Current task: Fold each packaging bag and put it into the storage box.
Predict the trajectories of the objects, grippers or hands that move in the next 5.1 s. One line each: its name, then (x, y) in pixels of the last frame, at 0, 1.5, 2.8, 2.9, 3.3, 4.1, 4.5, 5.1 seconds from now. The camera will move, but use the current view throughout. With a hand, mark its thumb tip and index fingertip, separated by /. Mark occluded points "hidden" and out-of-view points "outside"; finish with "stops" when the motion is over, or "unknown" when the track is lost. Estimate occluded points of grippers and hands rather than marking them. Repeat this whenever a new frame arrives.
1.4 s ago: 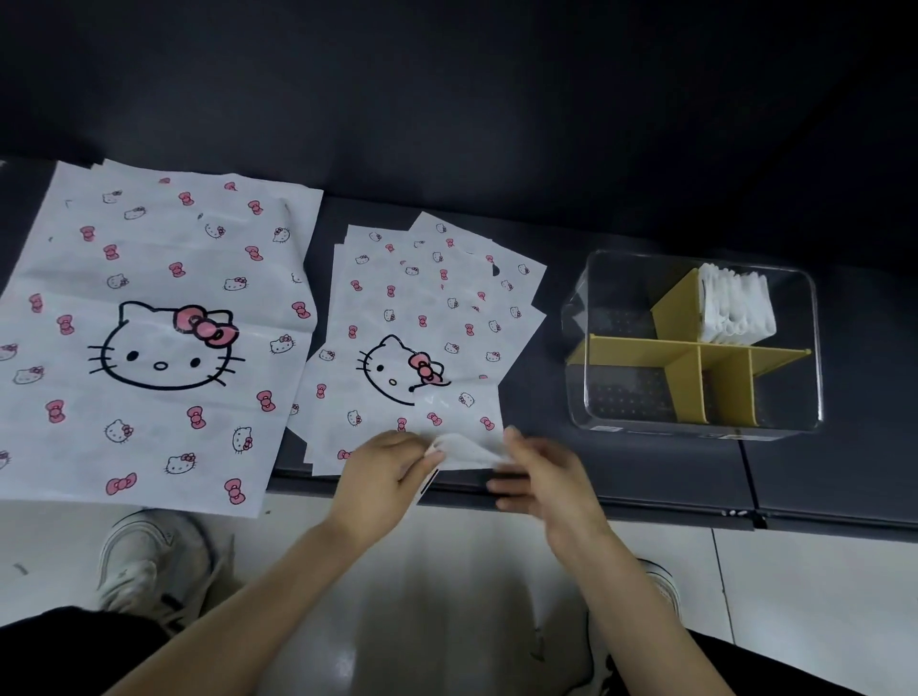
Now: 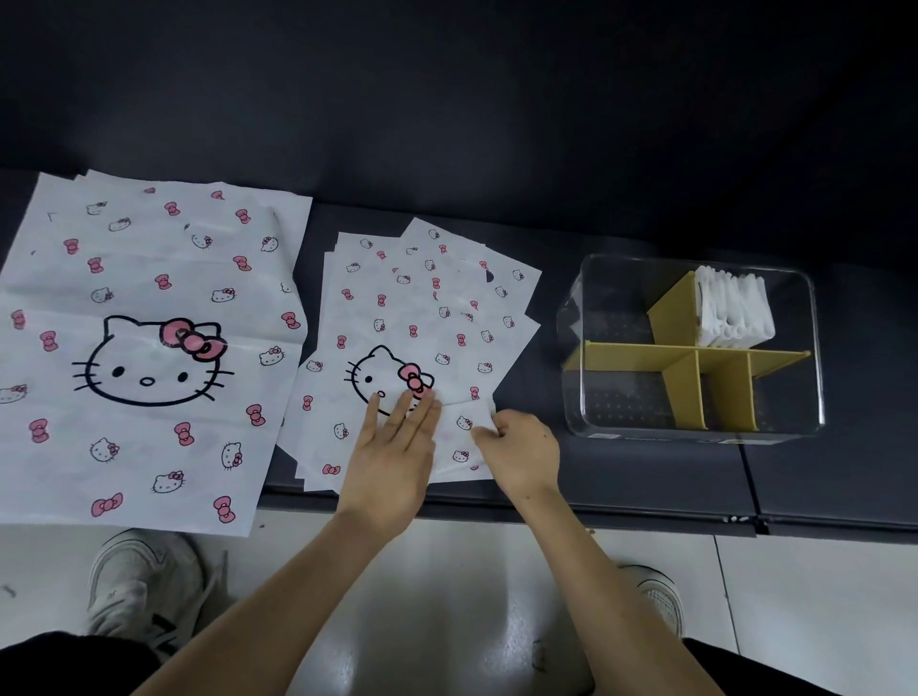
small white Hello Kitty bag: (450, 439) (706, 400) (750, 300) (745, 303) hidden hidden hidden hidden
small white Hello Kitty bag: (397, 377) (397, 377) (397, 377) (397, 377) (397, 377) (417, 409) (415, 398) (406, 448)
left hand: (425, 442)/(425, 410) (660, 371)/(669, 387) (702, 350)/(720, 330) (703, 350)/(721, 329) (518, 376)/(505, 373) (373, 420)/(353, 396) (363, 361)/(341, 346) (322, 388)/(332, 392)
right hand: (487, 428)/(499, 445) (723, 417)/(727, 402) (759, 302)/(767, 331) (754, 305)/(750, 334) (616, 348)/(610, 367) (488, 437)/(483, 438) (496, 395)/(496, 379) (461, 471)/(465, 492)

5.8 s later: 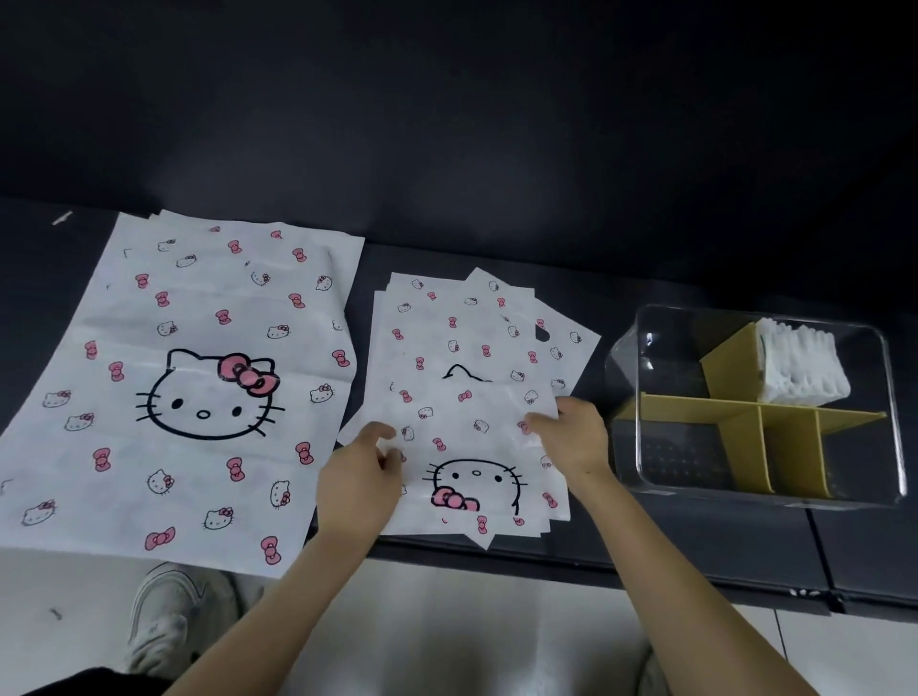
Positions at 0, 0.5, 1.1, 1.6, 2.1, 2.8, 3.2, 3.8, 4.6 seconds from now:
small white Hello Kitty bag: (473, 453) (465, 477) (461, 469) (470, 471) (476, 471) (504, 507) (492, 495) stops
left hand: (388, 445)/(390, 429) (457, 498)/(454, 457) (474, 514)/(455, 447) (472, 513)/(454, 446) (469, 496)/(453, 446) (447, 515)/(413, 546) (438, 498)/(440, 499) (424, 506)/(424, 466) (474, 517)/(483, 469)
right hand: (529, 422)/(526, 428) (532, 448)/(541, 464) (519, 448)/(539, 410) (572, 524)/(581, 494) (532, 526)/(539, 530) (555, 524)/(581, 442) (534, 497)/(533, 490) (540, 499)/(545, 512) (540, 505)/(578, 490)

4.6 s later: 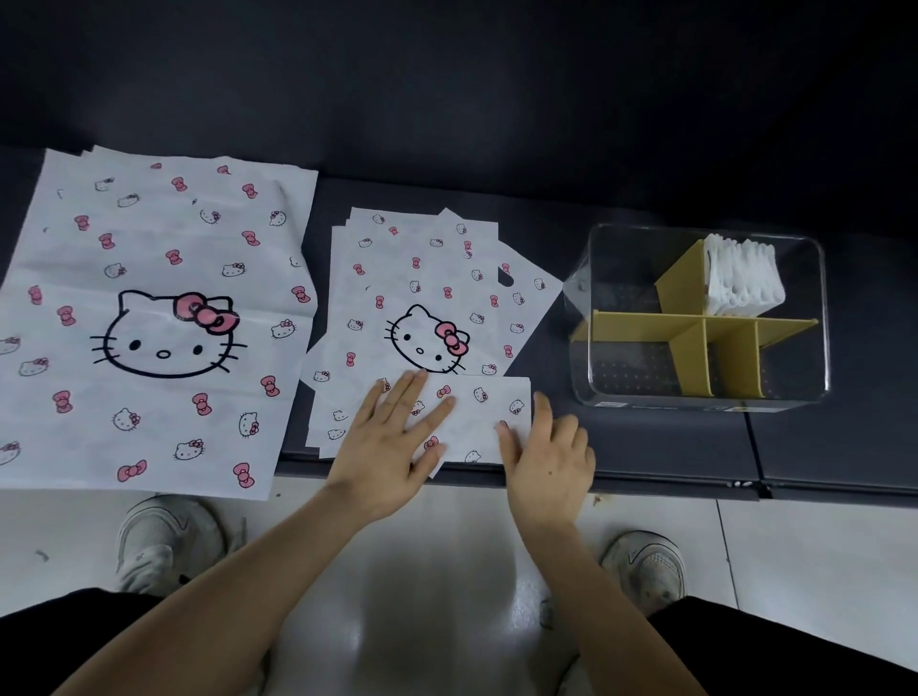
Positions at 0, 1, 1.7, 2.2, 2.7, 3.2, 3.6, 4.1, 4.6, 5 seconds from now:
small white Hello Kitty bag: (450, 419) (459, 414) (473, 438) (459, 419) (454, 419) (453, 419) (454, 420) (471, 410) (739, 379) (882, 313)
left hand: (439, 435)/(447, 393) (442, 435)/(446, 395) (445, 438)/(446, 463) (433, 410)/(439, 405) (410, 410)/(403, 418) (445, 418)/(434, 387) (444, 418)/(430, 388) (449, 378)/(438, 367) (705, 354)/(699, 364) (788, 292)/(804, 276)
right hand: (502, 422)/(538, 408) (501, 429)/(513, 431) (506, 470)/(502, 395) (473, 404)/(469, 403) (470, 404)/(484, 428) (468, 405)/(477, 427) (466, 401)/(478, 362) (491, 404)/(515, 407) (755, 379)/(749, 360) (906, 319)/(893, 326)

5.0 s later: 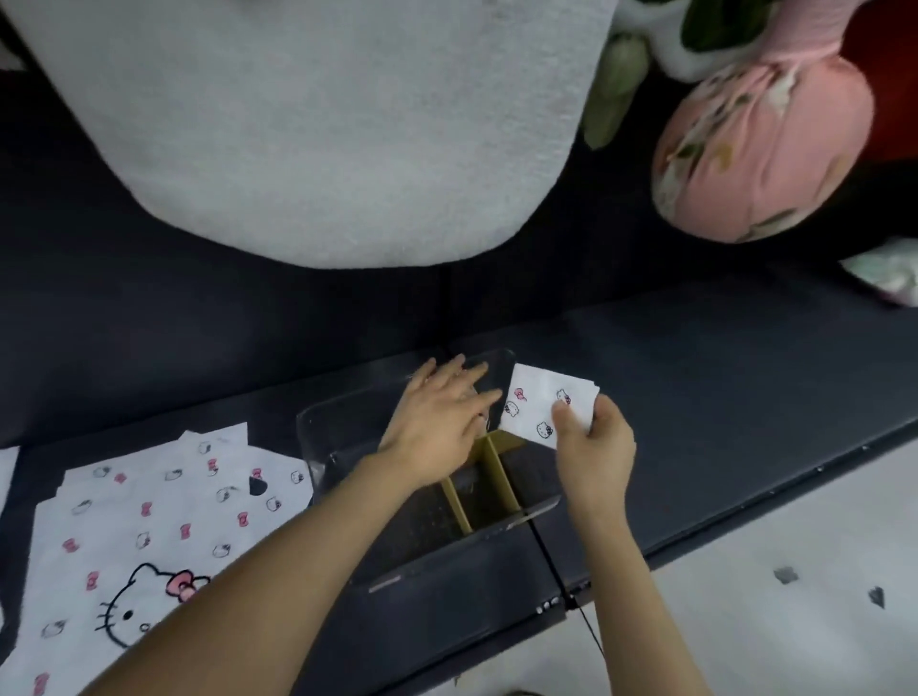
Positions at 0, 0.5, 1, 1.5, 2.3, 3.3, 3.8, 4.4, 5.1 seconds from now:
small white Hello Kitty bag: (548, 406) (473, 391) (459, 394) (454, 401) hidden hidden hidden hidden hidden
small white Hello Kitty bag: (155, 597) (155, 597) (155, 597) (155, 597) (155, 619) outside (153, 658) (165, 653) (166, 647)
left hand: (481, 411)/(496, 387) (443, 447)/(457, 421) (429, 450)/(450, 419) (418, 462)/(440, 431) outside/(133, 680) outside outside outside/(141, 647) (139, 695)/(138, 632)
right hand: (565, 405)/(560, 414) (482, 392)/(491, 407) (462, 382)/(480, 397) (465, 394)/(471, 418) (175, 684)/(228, 639) outside (227, 609)/(251, 629) (247, 601)/(257, 625) (246, 590)/(260, 618)

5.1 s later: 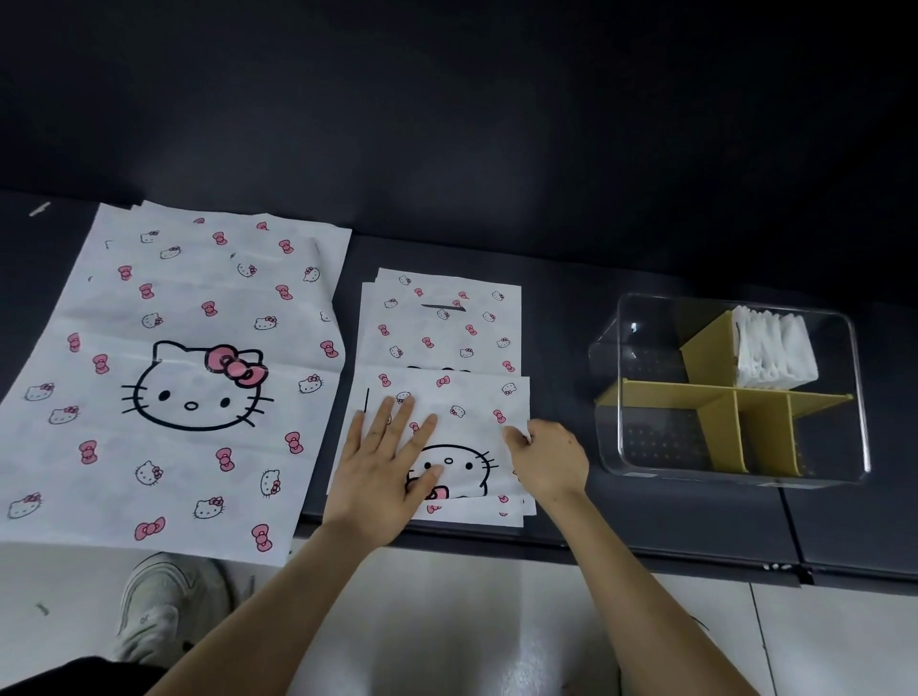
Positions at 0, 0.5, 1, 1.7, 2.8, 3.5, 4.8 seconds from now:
small white Hello Kitty bag: (442, 435) (443, 436) (448, 442) (469, 448) (473, 468) (476, 473) (481, 483)
left hand: (436, 460)/(426, 414) (450, 474)/(428, 412) (451, 478)/(431, 415) (475, 486)/(477, 480) (436, 466)/(421, 430) (461, 474)/(460, 436) (468, 489)/(474, 440)
right hand: (514, 424)/(533, 451) (515, 472)/(569, 458) (510, 478)/(525, 489) (497, 495)/(512, 478) (524, 471)/(526, 455) (519, 444)/(533, 474) (523, 487)/(531, 485)

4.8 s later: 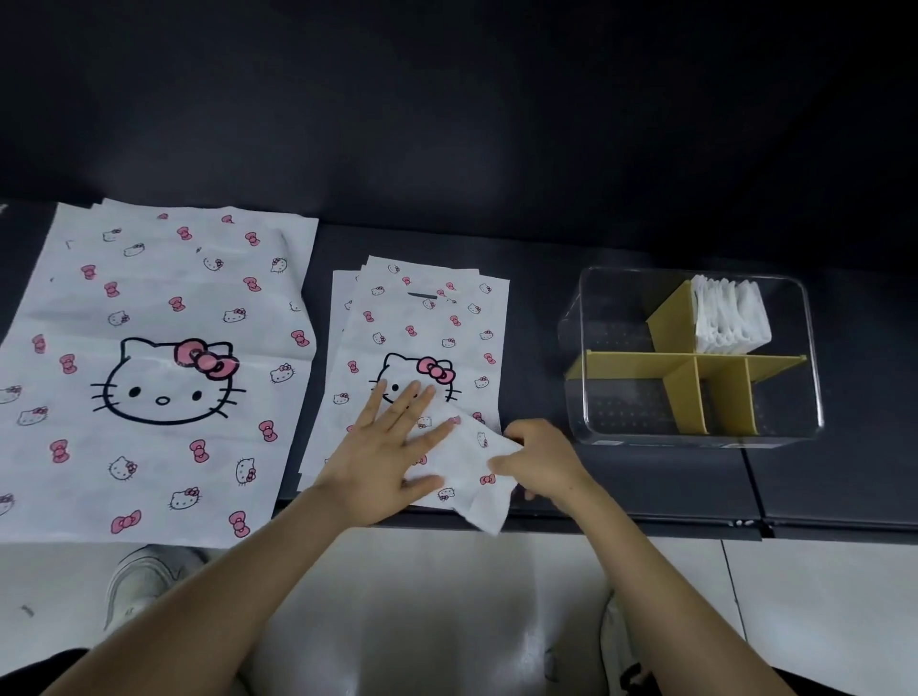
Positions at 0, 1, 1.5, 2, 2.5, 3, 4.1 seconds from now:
small white Hello Kitty bag: (452, 459) (460, 449) (454, 451) (455, 449) (458, 449) (627, 401) (753, 295)
left hand: (441, 467)/(447, 419) (427, 434)/(415, 418) (418, 439)/(411, 423) (454, 451)/(443, 417) (455, 449)/(442, 416) (579, 372)/(589, 387) (722, 347)/(718, 335)
right hand: (495, 461)/(501, 458) (491, 428)/(518, 457) (484, 422)/(500, 458) (481, 419)/(486, 446) (469, 430)/(487, 424) (640, 405)/(635, 384) (754, 303)/(780, 313)

